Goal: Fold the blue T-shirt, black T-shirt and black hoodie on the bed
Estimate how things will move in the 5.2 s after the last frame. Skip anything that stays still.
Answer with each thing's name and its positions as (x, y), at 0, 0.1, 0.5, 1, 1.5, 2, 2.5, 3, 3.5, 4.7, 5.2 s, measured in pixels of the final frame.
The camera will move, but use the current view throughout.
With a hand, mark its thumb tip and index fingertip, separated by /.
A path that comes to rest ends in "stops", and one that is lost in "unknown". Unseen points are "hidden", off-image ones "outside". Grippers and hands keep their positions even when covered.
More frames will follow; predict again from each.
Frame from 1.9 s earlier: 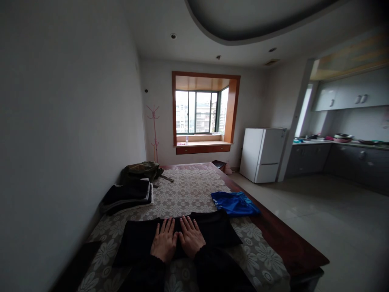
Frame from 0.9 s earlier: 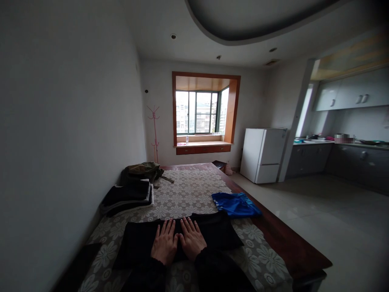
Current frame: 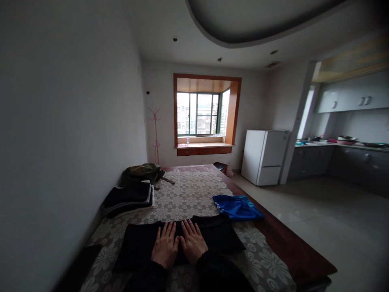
left hand: (177, 239)/(176, 224) (177, 239)/(176, 224) (177, 239)/(177, 224) (168, 237)/(165, 224) (147, 236)/(143, 226) (140, 237)/(138, 227) (139, 237)/(137, 227) (139, 239)/(137, 227) (140, 240)/(137, 227) (136, 240)/(130, 230) (135, 238)/(129, 229)
right hand: (181, 238)/(181, 224) (181, 238)/(181, 224) (181, 238)/(181, 223) (185, 234)/(187, 221) (208, 229)/(209, 217) (215, 227)/(216, 217) (215, 227)/(216, 217) (215, 227)/(216, 217) (215, 227)/(215, 217) (209, 232)/(209, 220) (174, 291)/(175, 254)

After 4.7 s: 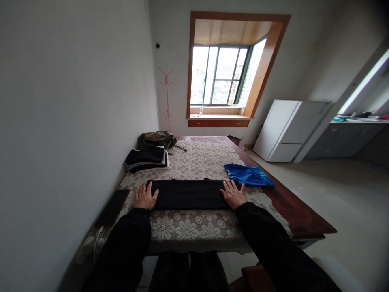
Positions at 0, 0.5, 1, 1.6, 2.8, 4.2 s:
left hand: (156, 190)/(150, 183) (155, 189)/(149, 182) (141, 184)/(141, 176) (153, 190)/(159, 186) (189, 203)/(185, 192) (184, 194)/(183, 184)
right hand: (219, 191)/(219, 183) (188, 224)/(189, 202) (150, 212)/(152, 193) (160, 215)/(166, 196) (223, 208)/(227, 196) (214, 201)/(211, 190)

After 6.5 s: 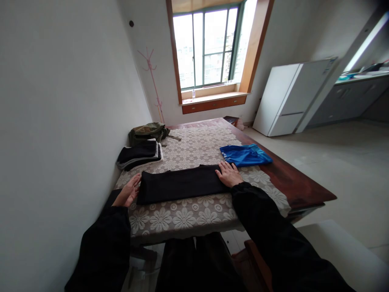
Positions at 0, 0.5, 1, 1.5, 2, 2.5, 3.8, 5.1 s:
black T-shirt: (187, 183) (188, 183) (187, 184) (180, 187) (191, 182) (198, 182) stops
left hand: (141, 178)/(142, 175) (150, 183)/(144, 179) (145, 186)/(132, 175) (136, 176)/(128, 168) (219, 187)/(220, 169) (209, 202)/(213, 189) (221, 198)/(222, 184) (174, 204)/(175, 203)
right hand: (217, 171)/(218, 164) (217, 172)/(217, 165) (240, 162)/(235, 161) (231, 166)/(229, 162) (226, 168)/(220, 164) (218, 175)/(215, 172) (219, 175)/(216, 167) (219, 176)/(216, 168)

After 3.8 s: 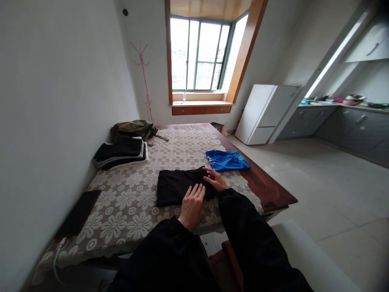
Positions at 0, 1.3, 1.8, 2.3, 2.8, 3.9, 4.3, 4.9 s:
left hand: (204, 201)/(206, 187) (156, 207)/(157, 207) (156, 208)/(160, 204) (163, 193)/(167, 194) (172, 181)/(174, 172) (164, 173)/(162, 166) (165, 174)/(162, 168) (167, 178)/(161, 188)
right hand: (203, 178)/(202, 170) (203, 179)/(201, 171) (204, 179)/(201, 172) (197, 175)/(191, 167) (171, 173)/(168, 166) (174, 173)/(174, 170) (175, 173)/(173, 168) (176, 170)/(174, 166)

